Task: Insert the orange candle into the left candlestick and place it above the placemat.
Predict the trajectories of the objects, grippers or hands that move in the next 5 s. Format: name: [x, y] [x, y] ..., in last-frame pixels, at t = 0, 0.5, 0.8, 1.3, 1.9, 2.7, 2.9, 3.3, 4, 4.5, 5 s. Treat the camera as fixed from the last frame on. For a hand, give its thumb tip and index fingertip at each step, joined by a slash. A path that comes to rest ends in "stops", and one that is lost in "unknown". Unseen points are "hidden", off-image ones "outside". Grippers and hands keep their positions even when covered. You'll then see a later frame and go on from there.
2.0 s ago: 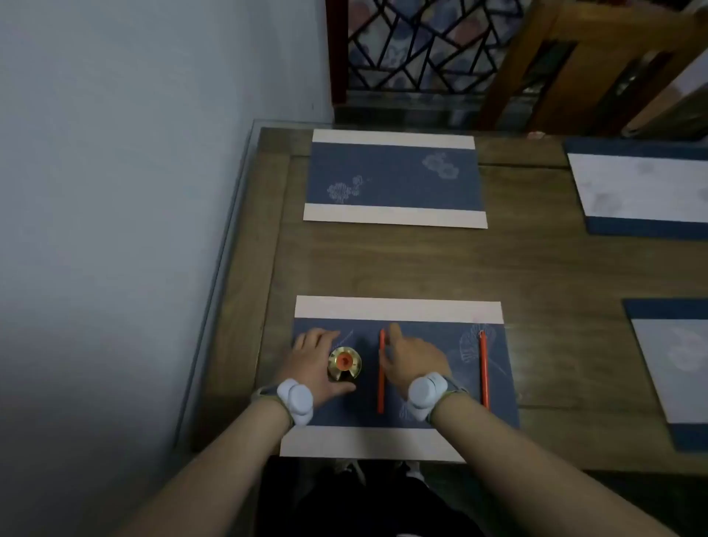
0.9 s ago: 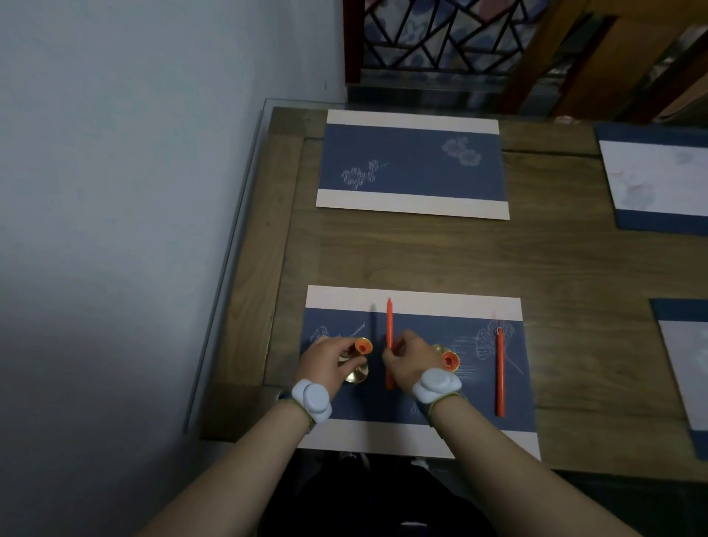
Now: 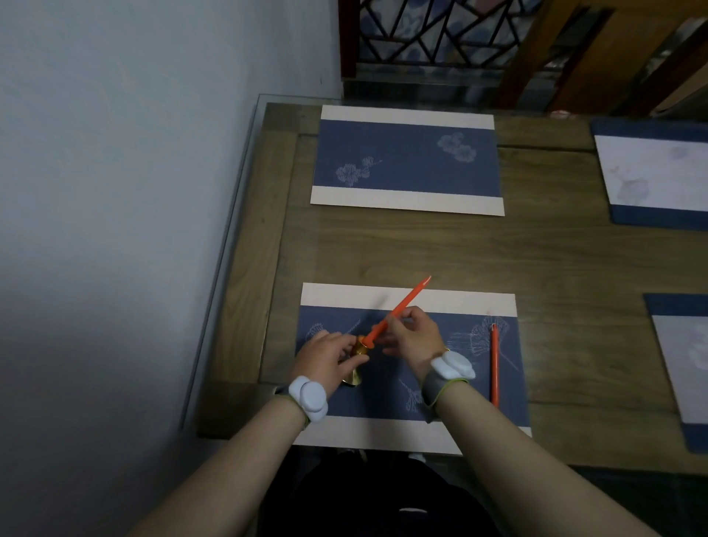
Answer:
brass candlestick: [356, 363] [358, 361] [360, 361] [362, 358] [368, 356] [364, 350] [365, 342] [373, 294] [379, 264] stops
orange candle: [398, 309] [399, 307] [399, 306] [398, 301] [377, 336] [370, 344] [371, 333] [378, 277] [385, 231] stops
left hand: [368, 355]/[363, 347] [370, 352]/[365, 343] [373, 351]/[367, 344] [374, 348]/[370, 340] [370, 358]/[374, 341] [371, 361]/[374, 347] [372, 351]/[375, 337] [375, 298]/[376, 282] [385, 258]/[382, 249] [380, 262]/[379, 250] [380, 280]/[361, 252]
right hand: [390, 315]/[391, 320] [390, 316]/[390, 321] [390, 315]/[390, 321] [389, 315]/[390, 320] [371, 347]/[372, 342] [368, 350]/[372, 344] [370, 342]/[375, 337] [373, 288]/[378, 283] [381, 250]/[385, 245] [377, 253]/[382, 246] [405, 265]/[407, 247]

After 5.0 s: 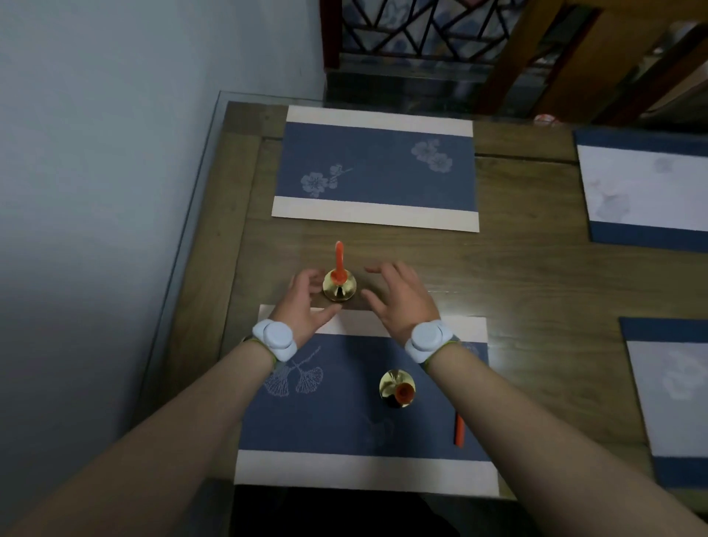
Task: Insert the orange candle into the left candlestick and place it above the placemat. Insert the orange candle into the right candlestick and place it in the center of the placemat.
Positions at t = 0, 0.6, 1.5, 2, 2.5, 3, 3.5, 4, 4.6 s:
brass candlestick: [398, 390] [398, 390] [404, 393] [402, 392] [408, 408] [414, 423] [415, 424] [418, 420] [426, 409]
orange candle: [459, 430] [459, 430] [498, 420] [490, 418] [501, 415] [497, 393] [493, 389] [498, 388] [477, 424]
left hand: [339, 307]/[321, 275] [367, 375]/[357, 338] [404, 408]/[402, 381] [399, 405]/[395, 385] [413, 407]/[401, 397] [422, 416]/[402, 409] [425, 418]/[404, 409] [429, 412]/[410, 403] [424, 402]/[423, 394]
right hand: [365, 292]/[369, 271] [440, 355]/[442, 335] [452, 405]/[475, 387] [456, 408]/[469, 396] [460, 396]/[470, 393] [450, 369]/[455, 369] [445, 367]/[450, 366] [444, 372]/[450, 371] [432, 402]/[436, 393]

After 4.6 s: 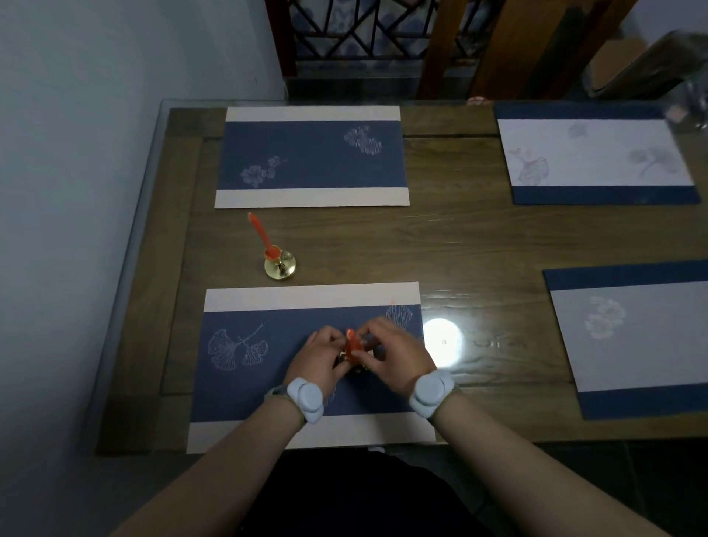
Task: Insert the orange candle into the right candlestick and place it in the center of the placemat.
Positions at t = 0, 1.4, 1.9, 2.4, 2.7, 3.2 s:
brass candlestick: [351, 360] [354, 283] [353, 255] [350, 261] stops
orange candle: [353, 344] [356, 267] [352, 227] stops
left hand: [354, 357]/[353, 350] [352, 288]/[349, 278] [352, 255]/[351, 242] [348, 259]/[352, 246] [351, 258]/[353, 246] [346, 260]/[345, 243]
right hand: [354, 353]/[358, 344] [354, 279]/[359, 275] [352, 245]/[356, 242] [348, 250]/[353, 247] stops

